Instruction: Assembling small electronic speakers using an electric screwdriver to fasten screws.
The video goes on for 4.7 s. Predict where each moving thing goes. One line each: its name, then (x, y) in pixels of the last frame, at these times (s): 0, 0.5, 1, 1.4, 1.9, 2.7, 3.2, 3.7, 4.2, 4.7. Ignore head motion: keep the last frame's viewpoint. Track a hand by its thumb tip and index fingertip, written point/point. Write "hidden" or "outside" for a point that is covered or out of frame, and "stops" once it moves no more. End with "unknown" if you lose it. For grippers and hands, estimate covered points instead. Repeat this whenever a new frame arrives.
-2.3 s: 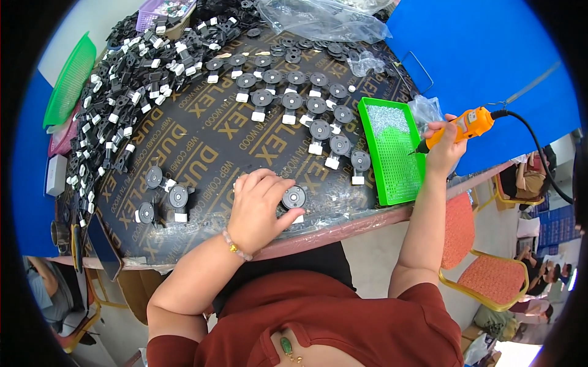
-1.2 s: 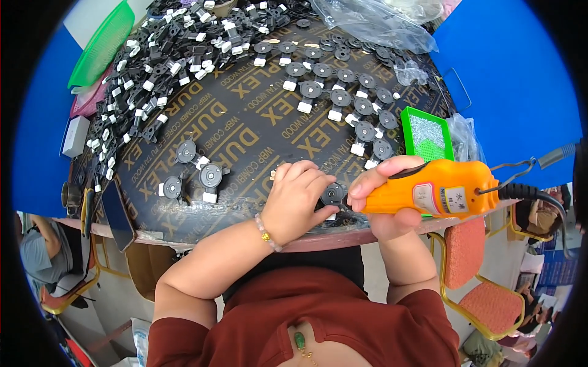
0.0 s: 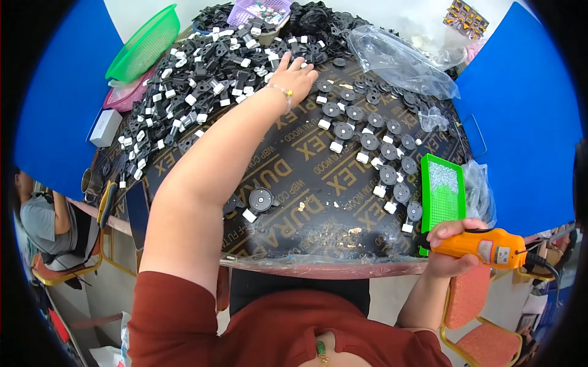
orange electric screwdriver: (478, 247) (508, 231) (502, 207) (501, 210) (493, 259) (432, 226) (498, 208) (503, 212) (503, 215) (464, 236)
round black speaker with white plug: (306, 70) (327, 126) (344, 228) (346, 227) (349, 230) stops
left hand: (302, 84)/(309, 77) (317, 137)/(329, 111) (338, 241)/(347, 216) (340, 241)/(343, 215) (344, 243)/(347, 220) (346, 245)/(349, 221) (344, 244)/(346, 220) (344, 245)/(348, 220) stops
right hand: (478, 268)/(471, 220) (509, 236)/(506, 209) (497, 203)/(493, 194) (496, 205)/(492, 195) (497, 289)/(492, 228) (423, 251)/(398, 205) (492, 212)/(484, 187) (500, 205)/(497, 197) (501, 211)/(498, 199) (463, 265)/(443, 204)

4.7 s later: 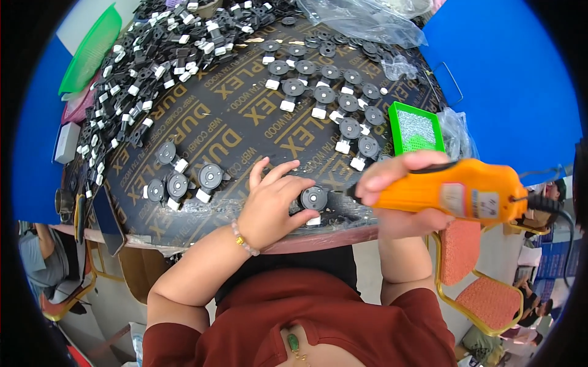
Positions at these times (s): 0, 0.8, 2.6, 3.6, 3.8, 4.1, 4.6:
orange electric screwdriver: (446, 191) (393, 181) (441, 204) (438, 207) (455, 197) (462, 199) (474, 202)
round black speaker with white plug: (313, 198) (312, 199) (314, 198) (278, 197) (198, 173) hidden hidden
round black speaker with white plug: (277, 67) (277, 67) (277, 67) (277, 67) (277, 67) (277, 67) (253, 91)
left hand: (312, 214)/(312, 186) (314, 215)/(312, 188) (313, 213)/(311, 187) (278, 210)/(272, 183) (206, 185)/(194, 158) (255, 98)/(255, 75) (260, 91)/(258, 89)
right hand: (449, 229)/(413, 152) (380, 214)/(346, 159) (447, 250)/(411, 172) (448, 246)/(413, 169) (466, 226)/(443, 163) (470, 226)/(450, 166) (482, 224)/(468, 171)

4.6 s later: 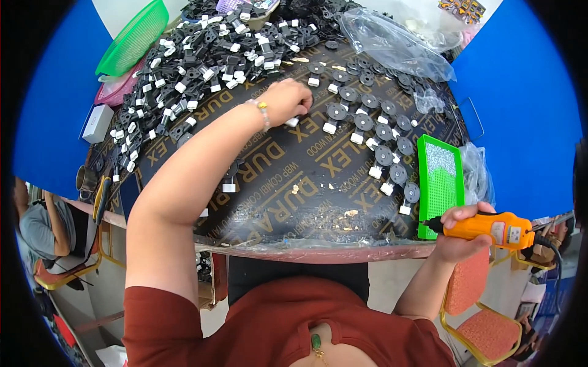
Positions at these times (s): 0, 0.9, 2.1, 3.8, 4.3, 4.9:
orange electric screwdriver: (485, 228) (499, 201) (477, 225) (431, 182) (422, 181) (498, 192)
round black speaker with white plug: (298, 109) (348, 189) (329, 185) (337, 202) (339, 203) (344, 207)
left hand: (304, 111)/(303, 108) (342, 200)/(350, 191) (318, 176)/(329, 163) (335, 216)/(340, 190) (336, 217)/(339, 192) (340, 223)/(346, 197)
right hand: (490, 247)/(482, 202) (496, 196)/(493, 184) (478, 249)/(467, 194) (437, 210)/(405, 153) (407, 204)/(385, 158) (491, 195)/(483, 169)

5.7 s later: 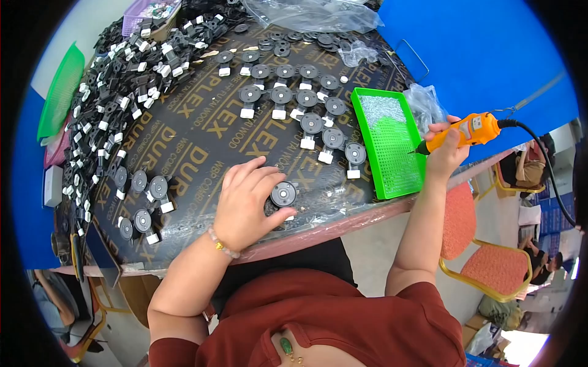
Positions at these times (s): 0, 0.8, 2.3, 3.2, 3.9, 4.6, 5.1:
orange electric screwdriver: (461, 134) (375, 156) (462, 135) (381, 185) (375, 193) (356, 184) (434, 179)
round black speaker with white plug: (283, 194) (287, 197) (286, 193) (286, 194) (285, 195) (285, 195) (173, 188)
left hand: (288, 212)/(282, 178) (294, 212)/(288, 183) (291, 209)/(285, 181) (293, 208)/(286, 180) (292, 208)/(288, 180) (293, 207)/(286, 181) (185, 195)/(178, 168)
right hand: (455, 128)/(450, 118) (377, 196)/(328, 128) (460, 130)/(455, 119) (390, 237)/(342, 157) (378, 237)/(335, 162) (342, 227)/(309, 169) (455, 213)/(418, 140)

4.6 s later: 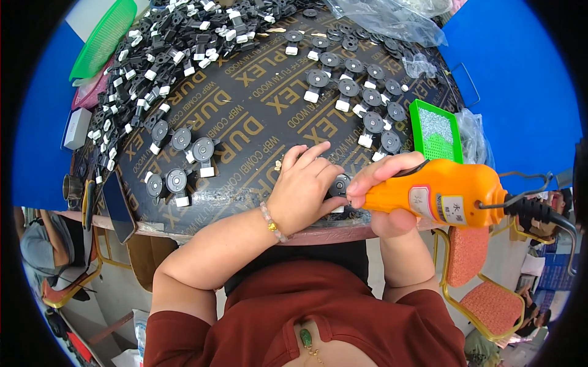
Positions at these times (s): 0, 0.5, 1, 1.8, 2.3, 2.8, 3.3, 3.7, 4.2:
orange electric screwdriver: (428, 192) (481, 204) (477, 210) (507, 186) (499, 175) (515, 207) (452, 186) (446, 187) (501, 172)
round black speaker with white plug: (339, 186) (222, 154) (218, 155) (211, 157) stops
round black speaker with white plug: (294, 36) (294, 36) (290, 38) (337, 188) (340, 184) (345, 191) stops
left hand: (339, 200)/(340, 173) (230, 164)/(229, 135) (289, 46)/(288, 35) (325, 201)/(342, 172) (333, 201)/(337, 167) (340, 206)/(342, 179) (343, 210)/(348, 181) (345, 209)/(349, 180) (340, 206)/(344, 181)
right hand: (414, 228)/(381, 167) (492, 237)/(474, 166) (476, 238)/(466, 178) (506, 191)/(502, 162) (497, 171)/(491, 157) (516, 224)/(509, 176) (444, 225)/(413, 154) (435, 216)/(402, 158) (496, 169)/(492, 155)

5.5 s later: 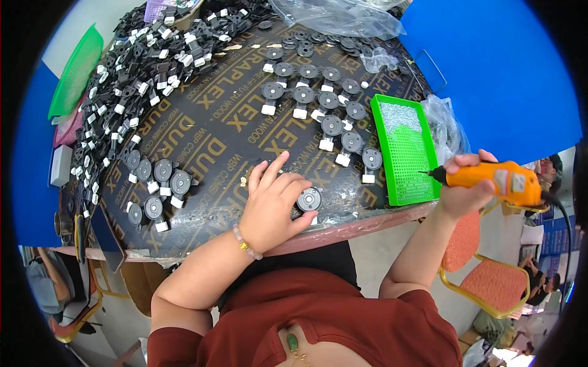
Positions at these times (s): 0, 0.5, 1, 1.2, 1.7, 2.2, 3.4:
orange electric screwdriver: (489, 180) (394, 185) (389, 180) (446, 167) (477, 157) (476, 160) (392, 199)
right hand: (493, 189)/(481, 151) (384, 228)/(343, 156) (377, 213)/(339, 156) (447, 191)/(423, 135) (474, 153)/(471, 141) (474, 156)/(471, 143) (382, 237)/(342, 178)

